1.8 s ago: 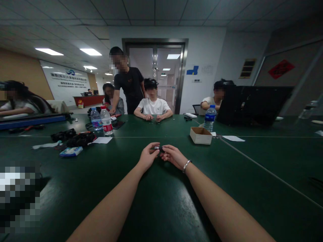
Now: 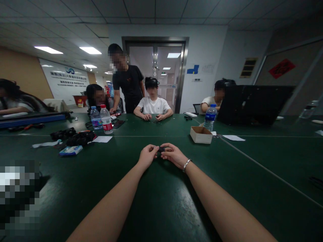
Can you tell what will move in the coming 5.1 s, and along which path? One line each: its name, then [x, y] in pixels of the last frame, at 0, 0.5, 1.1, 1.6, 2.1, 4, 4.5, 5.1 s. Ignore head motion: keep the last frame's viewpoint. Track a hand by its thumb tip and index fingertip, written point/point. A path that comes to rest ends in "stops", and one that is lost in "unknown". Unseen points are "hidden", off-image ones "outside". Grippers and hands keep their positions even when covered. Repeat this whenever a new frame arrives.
small black and silver gadget: [160, 151] [160, 151] [160, 150] [161, 149] [160, 149] hidden hidden [198, 167]
right hand: [161, 153]/[162, 147] [162, 150]/[163, 147] [162, 154]/[162, 147] [163, 147]/[162, 148] [162, 151]/[163, 148] unknown

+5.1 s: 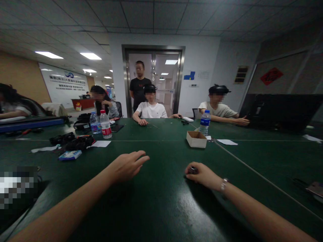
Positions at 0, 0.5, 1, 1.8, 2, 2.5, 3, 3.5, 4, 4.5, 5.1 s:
small black and silver gadget: [193, 170] [171, 158] [155, 149] [157, 149] [157, 148] [156, 148] [157, 147] stops
left hand: [139, 168]/[149, 159] [156, 149]/[160, 146] [155, 146]/[154, 147] [155, 147]/[155, 149] [155, 146]/[155, 149] [154, 144]/[154, 152] [156, 146]/[156, 149] [154, 144]/[154, 146] [158, 146]/[156, 144] [159, 148]/[154, 142] [156, 145]/[156, 149]
right hand: [187, 176]/[186, 174] [154, 154]/[153, 153] [155, 149]/[156, 146] [158, 147]/[159, 145] [159, 146]/[159, 144] [159, 147]/[159, 144] [160, 145]/[160, 144] stops

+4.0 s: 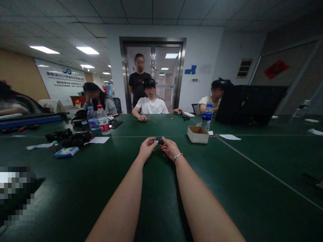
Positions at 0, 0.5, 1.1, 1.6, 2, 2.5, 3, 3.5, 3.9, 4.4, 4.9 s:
left hand: [158, 141]/[156, 140] [159, 143]/[154, 137] [156, 141]/[156, 144] [157, 142]/[156, 142] [157, 143]/[157, 142] [157, 143]/[157, 143] [156, 144]/[156, 142] [154, 142]/[155, 143] stops
right hand: [162, 136]/[161, 141] [161, 137]/[162, 141] [161, 137]/[162, 141] [160, 138]/[161, 142] [160, 138]/[162, 142] [160, 138]/[161, 142] [160, 138]/[162, 142] [157, 142]/[159, 142] stops

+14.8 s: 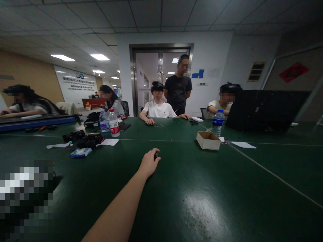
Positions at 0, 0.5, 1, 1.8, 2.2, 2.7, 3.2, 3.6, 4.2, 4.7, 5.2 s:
left hand: [160, 158]/[160, 152] [160, 158]/[161, 149] [162, 156]/[161, 151] [159, 153]/[159, 151] [161, 152]/[159, 151] [161, 154]/[159, 152] [159, 151]/[158, 152] [158, 148]/[156, 153] stops

